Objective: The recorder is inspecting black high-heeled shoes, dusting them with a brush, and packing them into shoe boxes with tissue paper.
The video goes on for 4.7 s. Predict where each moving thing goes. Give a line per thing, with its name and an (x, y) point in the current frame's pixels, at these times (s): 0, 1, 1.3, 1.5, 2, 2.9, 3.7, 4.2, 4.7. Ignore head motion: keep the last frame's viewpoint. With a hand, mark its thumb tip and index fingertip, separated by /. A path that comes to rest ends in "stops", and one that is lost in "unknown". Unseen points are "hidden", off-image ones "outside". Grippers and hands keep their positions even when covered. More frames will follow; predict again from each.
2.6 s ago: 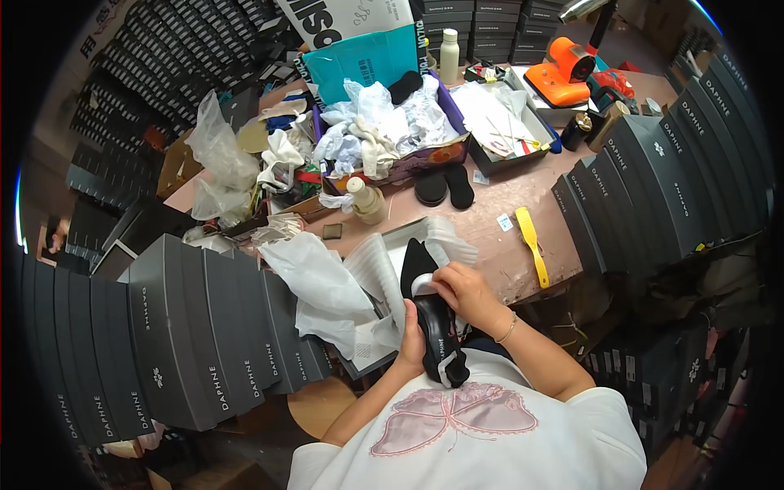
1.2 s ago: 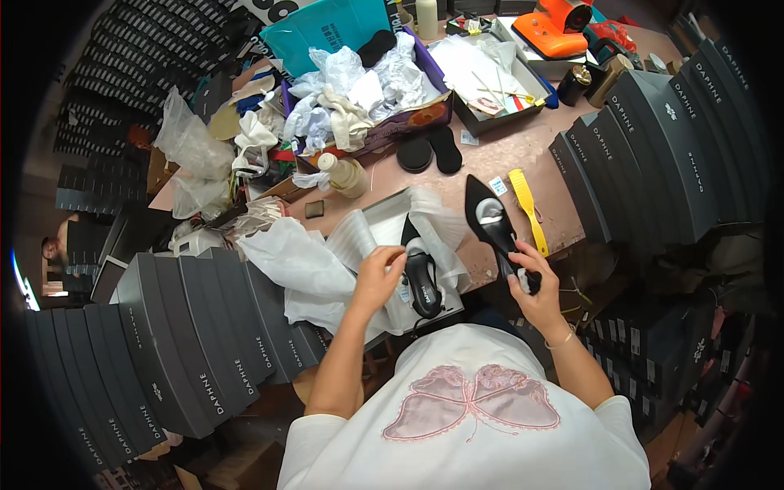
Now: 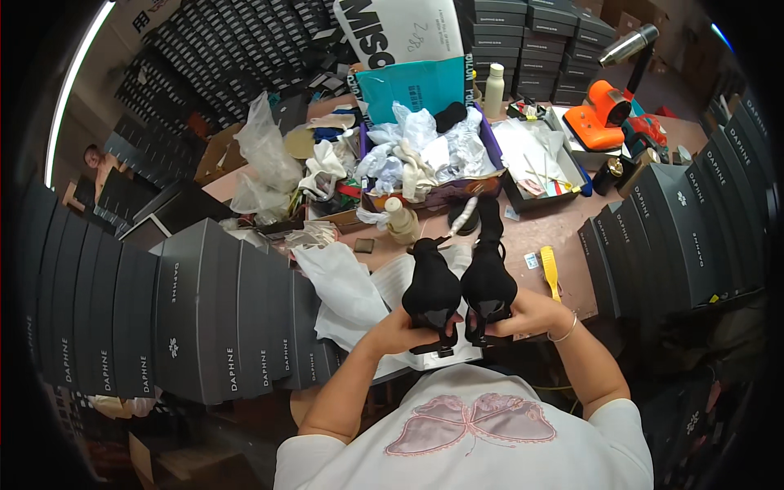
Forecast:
black high-heeled shoe: (488, 282) (505, 290) stops
black high-heeled shoe: (431, 292) (428, 302) (436, 316) (442, 326) (401, 398) (506, 439) (408, 387) (388, 399) (427, 384)
yellow brush: (551, 272) (544, 275) (562, 250) (474, 359) (464, 397) (517, 421) (527, 263) stops
small brown eraser block: (364, 245) (364, 245) (364, 245) (364, 245) (364, 245) (364, 245) (364, 245) (372, 245) (453, 376)
left hand: (439, 334)/(452, 313) (445, 323)/(444, 313) (457, 345)/(451, 335) (452, 377)/(451, 360) (405, 428)/(400, 418) (516, 454)/(489, 413) (412, 412)/(406, 377) (384, 417)/(384, 386) (430, 413)/(435, 378)
right hand: (491, 332)/(475, 307) (543, 293)/(557, 267) (556, 278)/(564, 253) (529, 309)/(523, 280) (495, 411)/(480, 399) (511, 421)/(492, 404) (396, 259)/(391, 251) (376, 254)/(376, 245) (451, 392)/(452, 381)

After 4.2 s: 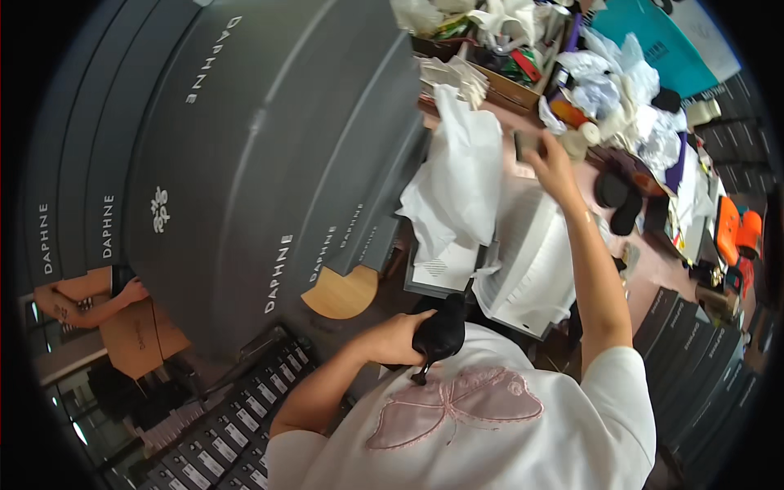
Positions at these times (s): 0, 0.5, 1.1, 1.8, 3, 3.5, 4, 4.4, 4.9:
black high-heeled shoe: (440, 333) (492, 348) (501, 358) (498, 354) (499, 351) (504, 354) (500, 346) (496, 341) (516, 203)
small brown eraser block: (527, 146) (543, 376) (542, 382) (563, 373) (550, 377) (572, 354) (531, 389) (536, 354) (567, 352)
left hand: (428, 357)/(442, 314) (488, 389)/(506, 346) (502, 400)/(509, 375) (490, 393)/(500, 369) (496, 388)/(504, 367) (493, 390)/(503, 369) (499, 391)/(508, 361) (492, 391)/(498, 361) (535, 264)/(542, 226)
right hand: (525, 159)/(528, 148) (526, 386)/(532, 375) (536, 392)/(544, 382) (542, 383)/(550, 375) (549, 381)/(557, 375) (560, 368)/(561, 358) (542, 387)/(552, 377) (538, 369)/(549, 360) (581, 290)/(583, 291)

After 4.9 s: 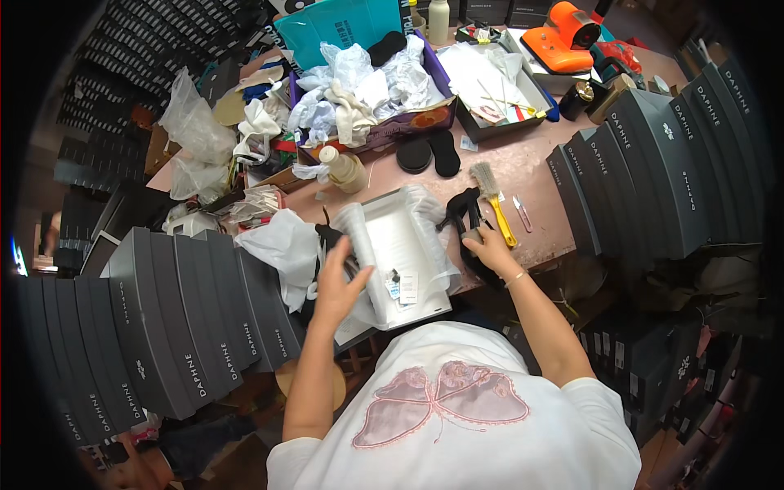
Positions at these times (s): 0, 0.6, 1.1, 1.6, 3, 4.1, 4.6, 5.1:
black high-heeled shoe: (470, 230) (424, 268) (386, 302) (374, 275) (421, 233) (373, 314) (466, 282) (470, 233)
black high-heeled shoe: (333, 245) (332, 277) stops
yellow brush: (494, 202) (494, 202) (494, 202) (494, 202) (460, 268) (516, 196) stops
small brown eraser block: (436, 310) (463, 284) (464, 251) (464, 216) (422, 166) stops
left hand: (371, 271)/(352, 243) (427, 265)/(442, 229) (415, 314)/(421, 262) (407, 292)/(379, 251) (453, 270)/(433, 244) (384, 331)/(383, 305) (329, 286)/(310, 271) (234, 230)/(239, 239)
right hand: (468, 241)/(475, 238) (456, 291)/(457, 283) (450, 253)/(440, 248) (456, 232)/(463, 218) (509, 243)/(498, 221) (427, 346)/(409, 319) (504, 330)/(495, 305) (528, 265)/(511, 257)

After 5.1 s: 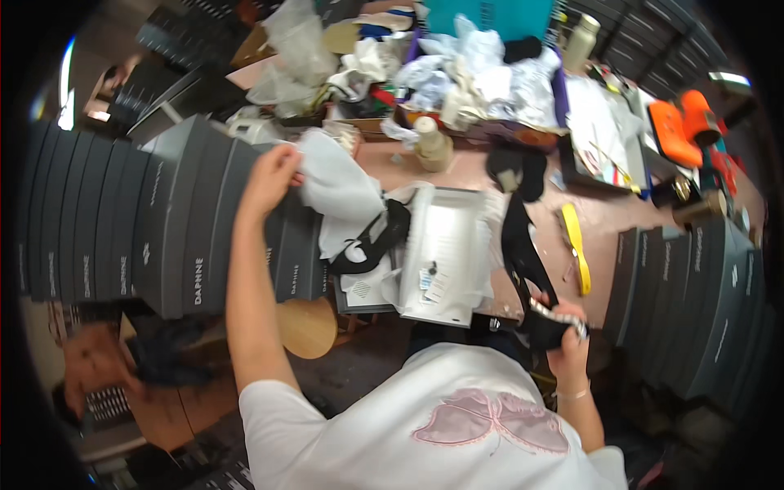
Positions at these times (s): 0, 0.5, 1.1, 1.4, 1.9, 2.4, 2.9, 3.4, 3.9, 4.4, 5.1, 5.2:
black high-heeled shoe: (529, 272) (517, 297) (463, 342) (475, 358) (525, 325) (558, 300) (581, 280) stops
black high-heeled shoe: (372, 240) (372, 240) (372, 240) (372, 240) (372, 240) (372, 240) (359, 250) (404, 276) (436, 263) (457, 339) (370, 296) (367, 278)
white dust bag: (336, 181) (389, 192) (404, 278) (436, 297) (531, 319) (587, 265) stops
white dust bag: (339, 235) (339, 235) (339, 235) (339, 235) (339, 235) (339, 235) (339, 235) (344, 224) (350, 227) (353, 230) (311, 190) (299, 220)
left hand: (302, 157)/(303, 167) (375, 247)/(372, 241) (392, 338)/(406, 307) (416, 367)/(433, 335) (488, 409)/(506, 403) (401, 273)/(393, 246) (379, 269)/(371, 237) (343, 190)/(345, 165) (347, 172)/(353, 157) (343, 176)/(354, 163) (335, 214)/(325, 218) (334, 263)/(320, 264)
right hand: (562, 328)/(551, 312) (581, 337)/(560, 326) (508, 339)/(489, 328) (487, 358)/(485, 326) (525, 360)/(534, 333) (565, 301)/(572, 279) (456, 308)/(468, 247) (452, 348)/(449, 314) (458, 351)/(454, 329) (505, 370)/(489, 345) (501, 337)/(460, 280) (462, 291)/(431, 253)

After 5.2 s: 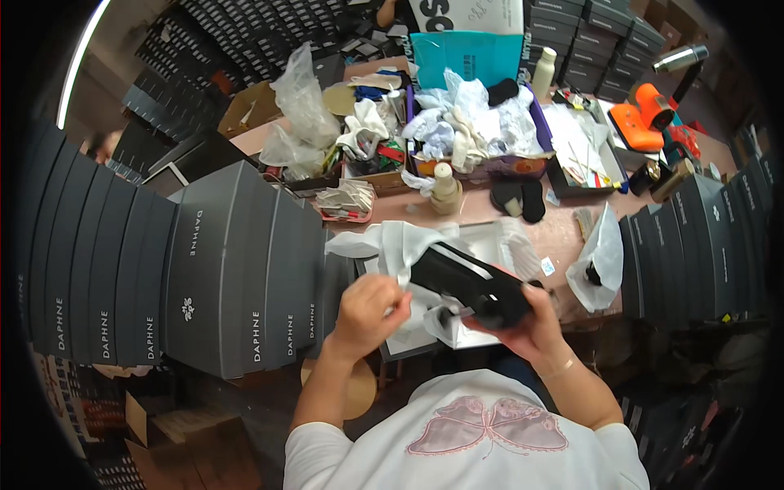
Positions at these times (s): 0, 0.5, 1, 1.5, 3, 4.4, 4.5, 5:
black high-heeled shoe: (468, 284) (517, 345) hidden hidden hidden hidden hidden hidden
white dust bag: (392, 247) (453, 338) (618, 360) (593, 362) (548, 265) (479, 297) (475, 294) (457, 300)
white foam wrapping sheet: (490, 247) (490, 247) (490, 247) (490, 247) (465, 278) (445, 301) (441, 302) (427, 307)
left hand: (407, 294)/(396, 297) (461, 346)/(477, 327) (603, 423)/(627, 411) (560, 412)/(556, 374) (450, 291)/(442, 264) (439, 351)/(441, 343) (443, 354)/(443, 344) (452, 384)/(454, 365)
right hand: (529, 287)/(490, 268) (579, 345)/(553, 340) (638, 380)/(622, 362) (602, 379)/(588, 352) (540, 291)/(524, 279) (525, 321)/(527, 314) (497, 330)/(497, 312) (465, 290)/(460, 274)

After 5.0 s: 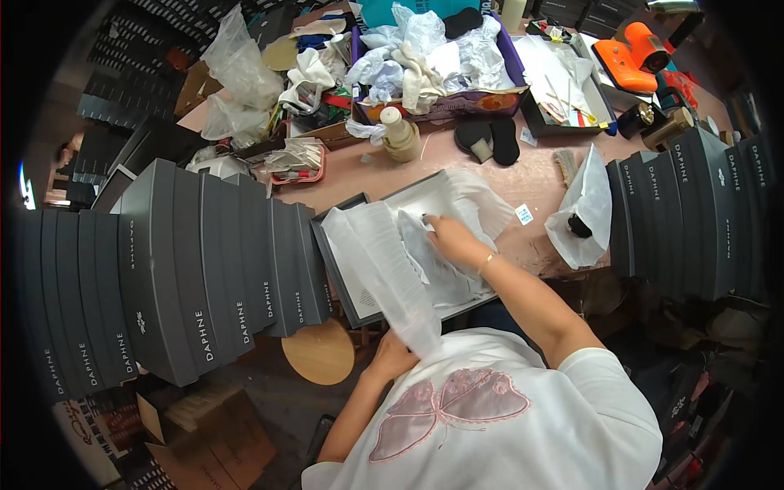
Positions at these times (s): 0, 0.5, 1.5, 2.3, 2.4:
white dust bag: (583, 211) (583, 211) (468, 257) (436, 229) (438, 228)
white foam wrapping sheet: (390, 267) (453, 235) (421, 236) (421, 236) (470, 212)
left hand: (424, 347)/(426, 327) (442, 271)/(436, 250) (469, 288)/(467, 251) (477, 246)/(434, 228) (478, 248)/(435, 230)
right hand: (433, 243)/(426, 225) (472, 202)/(466, 171) (485, 351)/(464, 344) (491, 245)/(491, 229) (490, 242)/(488, 231)

